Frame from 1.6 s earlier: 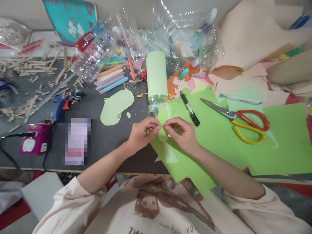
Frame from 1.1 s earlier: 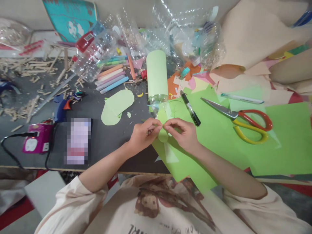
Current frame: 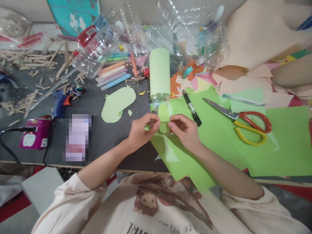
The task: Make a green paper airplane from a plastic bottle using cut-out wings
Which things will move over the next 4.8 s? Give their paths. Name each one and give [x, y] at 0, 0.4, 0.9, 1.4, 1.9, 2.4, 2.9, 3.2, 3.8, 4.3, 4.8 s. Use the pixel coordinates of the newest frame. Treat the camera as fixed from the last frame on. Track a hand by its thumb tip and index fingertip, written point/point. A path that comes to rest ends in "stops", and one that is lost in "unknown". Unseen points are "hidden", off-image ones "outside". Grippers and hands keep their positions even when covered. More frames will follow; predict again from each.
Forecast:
small bright green paper tail cut-out: [164, 119] [163, 121] [164, 117] [166, 129] [166, 127] [164, 123] [163, 126] [163, 125] [167, 132] [164, 130] [163, 129]
left hand: [158, 122]/[158, 124] [162, 124]/[161, 126] [162, 119]/[157, 121] [167, 127]/[163, 124] [169, 127]/[161, 130] [162, 126]/[159, 130] [161, 125]/[162, 126] [162, 125]/[162, 125] [160, 128]/[167, 130] [158, 126]/[166, 129] [160, 124]/[163, 118]
right hand: [166, 124]/[168, 124] [164, 125]/[168, 128] [170, 122]/[172, 109] [166, 130]/[167, 130] [167, 126]/[169, 123] [164, 127]/[168, 129] [163, 125]/[165, 128] [164, 126]/[165, 130] [167, 124]/[166, 128] [165, 127]/[163, 122] [164, 127]/[163, 124]

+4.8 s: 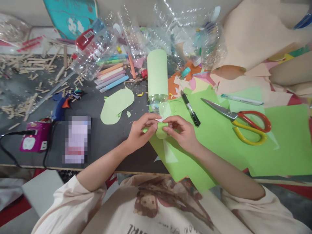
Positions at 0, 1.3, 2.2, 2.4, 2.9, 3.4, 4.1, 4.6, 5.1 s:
left hand: [158, 125]/[162, 119] [162, 126]/[161, 126] [164, 126]/[161, 126] [164, 125]/[161, 126] [165, 124]/[161, 127] [164, 121]/[158, 126] [164, 124]/[160, 131] [162, 122]/[157, 129] [161, 123]/[156, 131]
right hand: [162, 128]/[162, 125] [165, 126]/[165, 127] [166, 126]/[165, 128] [166, 126]/[165, 128] [164, 127]/[167, 129] [162, 127]/[169, 134] [162, 126]/[166, 134] stops

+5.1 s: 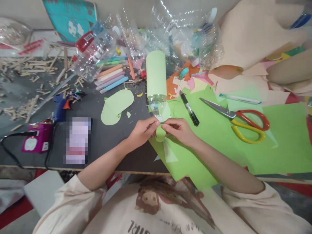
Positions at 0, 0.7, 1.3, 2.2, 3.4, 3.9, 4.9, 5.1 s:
plastic bottle wrapped in pale green paper: [156, 83] [156, 83] [156, 83] [157, 102] [156, 107] stops
small bright green paper tail cut-out: [160, 133] [160, 134] [135, 100] [132, 98] stops
left hand: [160, 122]/[156, 131] [160, 130]/[158, 135] [128, 96]/[128, 99] [146, 107]/[145, 103] [150, 108]/[147, 101] [150, 108]/[146, 101] unknown
right hand: [159, 126]/[164, 133] [161, 131]/[165, 137] [164, 124]/[164, 122] [170, 119]/[169, 116] [166, 121]/[164, 105] [168, 120]/[163, 105] [160, 129]/[153, 112] [157, 130]/[150, 114]

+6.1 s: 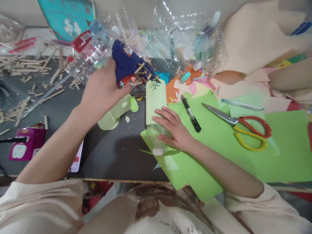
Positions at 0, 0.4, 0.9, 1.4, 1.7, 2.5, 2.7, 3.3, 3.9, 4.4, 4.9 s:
blue hot glue gun: [128, 64] [129, 66] [124, 66] [121, 66] [128, 68] [129, 67] [127, 66] [66, 78] [63, 99] [60, 104] [60, 104]
left hand: [128, 89]/[115, 74] [129, 89]/[119, 76] [122, 89]/[112, 75] [122, 91]/[109, 71] [126, 90]/[117, 77] [122, 89]/[114, 75] [121, 90]/[112, 76] [79, 98]/[62, 81] [72, 106]/[64, 100] [134, 109]/[133, 99] [132, 106]/[131, 101]

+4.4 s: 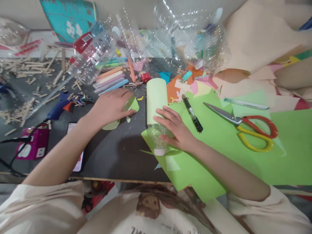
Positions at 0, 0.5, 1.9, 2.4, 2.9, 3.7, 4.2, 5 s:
small bright green paper tail cut-out: [135, 105] [134, 103] [154, 78] [157, 76] [159, 77] [161, 76] [157, 83] [159, 82]
left hand: [135, 109]/[134, 99] [133, 106]/[132, 101] [153, 80]/[151, 77] [160, 79]/[161, 80] [156, 62]/[161, 81] [152, 63]/[161, 76] [153, 80]/[152, 77] [152, 82]/[151, 76]
right hand: [158, 138]/[151, 119] [158, 137]/[151, 119] [154, 87]/[155, 72] [156, 83]/[160, 76] [162, 72]/[165, 79] [164, 74]/[166, 77] [162, 80]/[161, 82] [161, 83]/[162, 85]

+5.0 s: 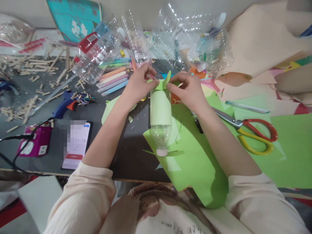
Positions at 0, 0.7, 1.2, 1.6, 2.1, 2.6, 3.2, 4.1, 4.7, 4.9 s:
small bright green paper tail cut-out: [162, 83] [164, 82] [162, 85] [162, 86] [162, 86] [162, 86] [159, 90] [164, 89] stops
left hand: [156, 83]/[154, 77] [158, 88]/[160, 78] [157, 90]/[160, 85] [157, 93]/[160, 86] [157, 90]/[159, 86] [157, 95]/[159, 85] [157, 98]/[160, 88] [161, 90]/[162, 90] [159, 90]/[161, 92] [157, 91]/[159, 92]
right hand: [164, 84]/[165, 86] [163, 84]/[166, 78] [159, 88]/[162, 82] [159, 88]/[161, 84] [158, 88]/[160, 85] [160, 88]/[161, 86] [156, 91]/[160, 86] [161, 84]/[162, 86] [159, 87]/[161, 87] [159, 86]/[160, 87]

